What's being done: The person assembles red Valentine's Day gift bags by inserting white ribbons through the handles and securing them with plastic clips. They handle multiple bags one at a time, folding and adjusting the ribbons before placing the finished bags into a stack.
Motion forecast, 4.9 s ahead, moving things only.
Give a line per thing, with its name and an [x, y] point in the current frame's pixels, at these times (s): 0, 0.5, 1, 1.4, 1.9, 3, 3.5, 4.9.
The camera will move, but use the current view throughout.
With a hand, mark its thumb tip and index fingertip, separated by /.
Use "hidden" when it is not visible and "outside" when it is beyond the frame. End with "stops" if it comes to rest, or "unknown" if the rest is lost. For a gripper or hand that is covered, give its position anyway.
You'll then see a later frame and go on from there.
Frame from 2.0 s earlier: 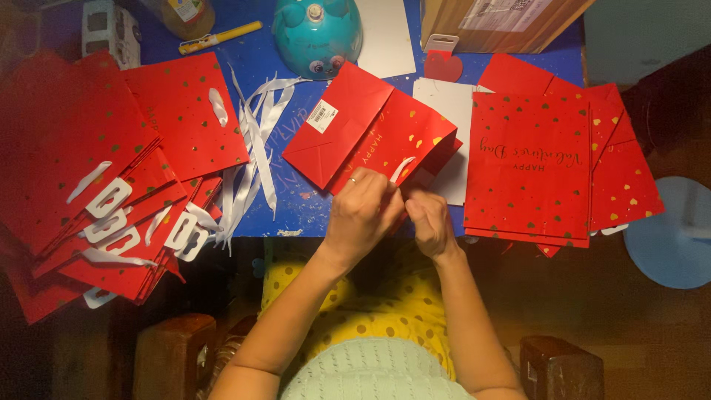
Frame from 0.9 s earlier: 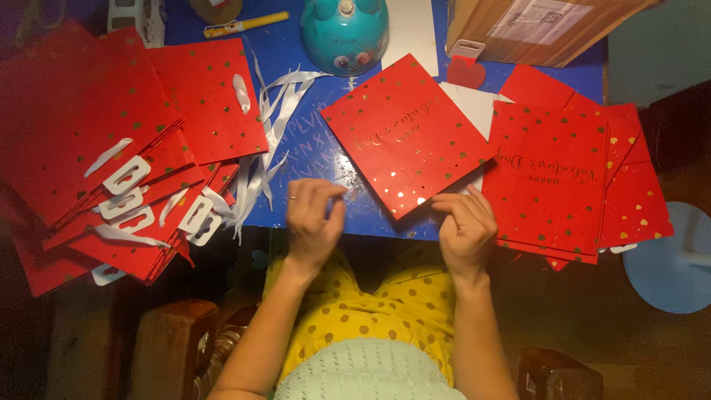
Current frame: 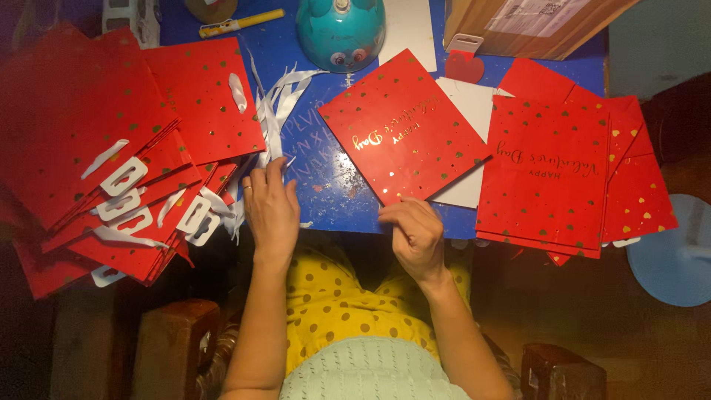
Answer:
white ribbon: hidden [280, 133] [372, 152] [380, 152] [532, 245] [401, 229] [403, 232] [397, 165]
left hand: [292, 181]/[280, 157] [302, 183]/[288, 152] [379, 188]/[374, 160] [391, 191]/[386, 164] [404, 193]/[386, 154] [404, 192]/[403, 185] [411, 187]/[412, 179] [341, 124]/[345, 122]
right hand: [400, 216]/[386, 217] [397, 217]/[384, 219] [381, 215]/[381, 192] [389, 217]/[385, 209] [678, 290]/[661, 259] [415, 188]/[421, 190] [424, 187]/[438, 177] [428, 193]/[422, 171]

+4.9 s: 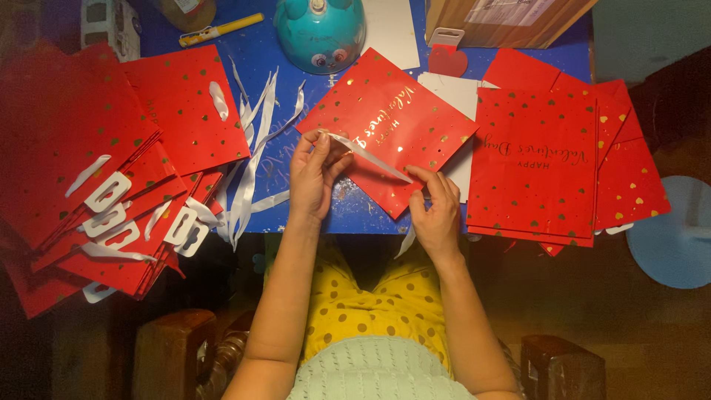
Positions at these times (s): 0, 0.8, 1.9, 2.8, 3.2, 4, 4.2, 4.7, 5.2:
white ribbon: [383, 166] [385, 166] [397, 184] [418, 200] [401, 173] [417, 173] [420, 173] stops
left hand: [324, 128]/[329, 126] [328, 132]/[330, 134] [423, 137]/[427, 131] [427, 144]/[427, 144] [400, 140]/[421, 147] [409, 156]/[421, 153] [408, 169]/[415, 157] [411, 173]/[412, 157] [410, 188]/[408, 159]
right hand: [417, 191]/[410, 170] [407, 183]/[411, 177] [417, 181]/[444, 153] [433, 162]/[432, 159] [439, 159]/[437, 161] [477, 150]/[470, 148] [493, 152]/[484, 147] [506, 155]/[500, 149] [502, 168]/[494, 163]

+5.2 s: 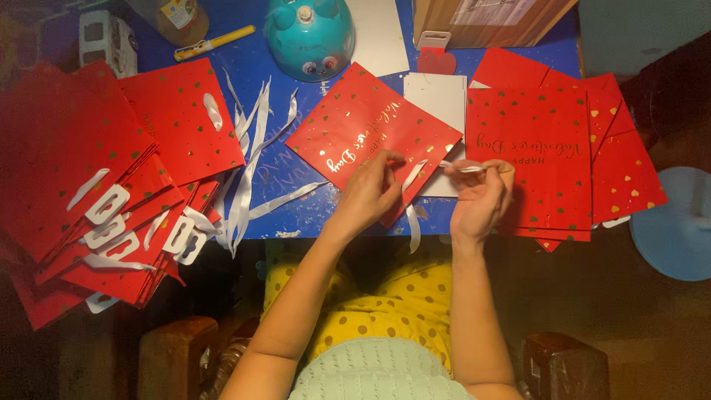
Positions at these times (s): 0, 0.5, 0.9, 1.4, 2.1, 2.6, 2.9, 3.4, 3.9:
red Valentine's Day gift bag: [374, 141] [372, 138] [368, 134] [368, 137] [378, 153] [296, 95] [146, 129] [96, 166] [96, 166]
white ribbon: [416, 174] [405, 174] [395, 165] [391, 169] [413, 194] [340, 179] [195, 169] [158, 193] [158, 193]
left hand: [404, 190]/[401, 161] [392, 181]/[390, 162] [382, 184]/[379, 177] [379, 190]/[377, 181] [402, 228]/[404, 218] [334, 236]/[327, 223] [242, 235]/[222, 226] [273, 204]/[266, 194] [388, 203]/[389, 180]
right hand: [494, 166]/[486, 161] [429, 190]/[411, 193] [391, 210]/[391, 213] [401, 211]/[398, 201] [428, 195]/[426, 204] [360, 175]/[355, 156] [221, 169]/[224, 171] [290, 190]/[278, 184] [408, 184]/[398, 173]

